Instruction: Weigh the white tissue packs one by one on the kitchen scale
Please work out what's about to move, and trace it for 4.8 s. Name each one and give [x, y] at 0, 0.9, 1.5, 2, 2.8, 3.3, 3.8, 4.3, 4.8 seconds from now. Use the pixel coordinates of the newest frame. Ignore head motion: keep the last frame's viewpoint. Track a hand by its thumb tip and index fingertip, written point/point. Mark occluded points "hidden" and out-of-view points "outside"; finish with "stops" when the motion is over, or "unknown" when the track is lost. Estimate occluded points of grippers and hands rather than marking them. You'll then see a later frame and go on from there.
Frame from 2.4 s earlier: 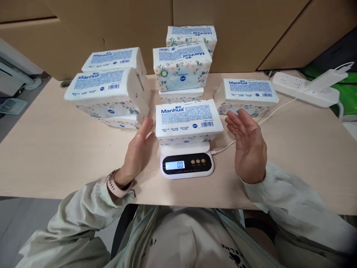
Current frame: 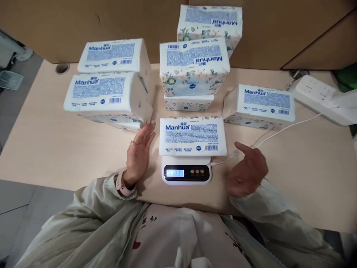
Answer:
white Manhua tissue pack: [192, 137] [192, 137] [192, 137] [192, 145] [256, 128] [255, 125] stops
white Manhua tissue pack: [261, 106] [261, 106] [261, 106] [261, 106] [261, 106] [258, 76] [245, 133] [188, 139] [283, 96]
left hand: [131, 141]/[148, 128] [134, 149]/[154, 131] [148, 156]/[157, 135] [164, 163]/[169, 135] [240, 134]/[236, 121] [274, 62]/[265, 67] [192, 212]/[202, 155] [149, 171]/[147, 143] [141, 172]/[150, 139]
right hand: [253, 187]/[247, 153] [249, 174]/[233, 143] [233, 164]/[226, 141] [236, 157]/[225, 130] [266, 129]/[266, 115] [329, 53]/[267, 74] [307, 207]/[340, 141] [228, 169]/[228, 140] [229, 173]/[226, 145]

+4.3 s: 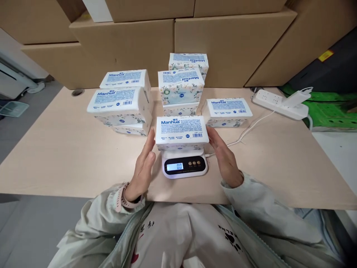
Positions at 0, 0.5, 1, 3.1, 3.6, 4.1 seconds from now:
white Manhua tissue pack: [182, 132] [240, 95] stops
white Manhua tissue pack: [181, 86] [181, 86] [181, 86] [181, 87] [181, 126] [182, 131]
left hand: [152, 152]/[150, 129] [146, 154]/[152, 130] [146, 156]/[152, 132] unknown
right hand: [215, 148]/[211, 128] [217, 152]/[211, 131] [216, 153]/[209, 131] [197, 84]/[201, 75] [202, 154]/[208, 127] [202, 156]/[206, 131]

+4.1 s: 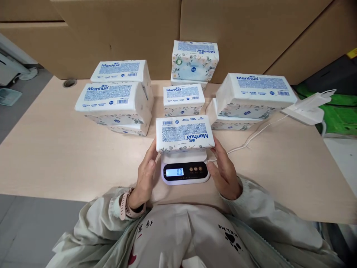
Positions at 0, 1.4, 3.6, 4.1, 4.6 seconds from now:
white Manhua tissue pack: [185, 134] [126, 120] stops
white Manhua tissue pack: [184, 99] [184, 99] [182, 100] [183, 129] [186, 133]
white Manhua tissue pack: [110, 102] [127, 75] [127, 78] stops
white Manhua tissue pack: [126, 128] [138, 102] stops
white Manhua tissue pack: [120, 72] [134, 50] stops
left hand: [152, 158]/[158, 136] [122, 87]/[136, 86] [163, 96]/[169, 97] [150, 161]/[151, 136] [141, 155]/[143, 138]
right hand: [205, 164]/[212, 136] [244, 157]/[246, 135] unknown

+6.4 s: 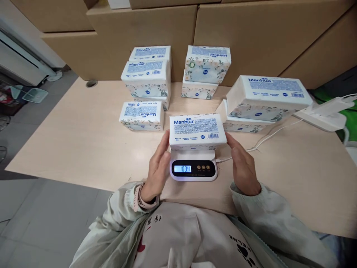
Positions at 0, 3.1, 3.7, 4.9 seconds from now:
white Manhua tissue pack: [197, 132] [130, 98] stops
left hand: [167, 151]/[168, 130] [150, 156]/[150, 131] [150, 162]/[160, 133] [147, 160]/[165, 138]

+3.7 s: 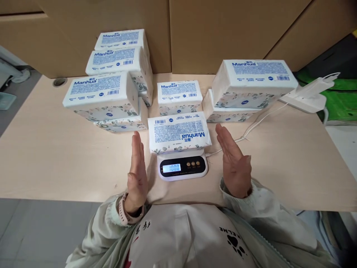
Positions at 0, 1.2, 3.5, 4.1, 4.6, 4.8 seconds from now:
white Manhua tissue pack: [179, 97] [179, 97] [181, 103] [179, 131] stops
left hand: [128, 170]/[137, 135] [125, 168]/[145, 139] unknown
right hand: [247, 154]/[223, 126] [242, 153]/[218, 131] [213, 103]/[215, 66] [219, 140]/[219, 112] [239, 141]/[223, 126] [243, 139]/[224, 127]

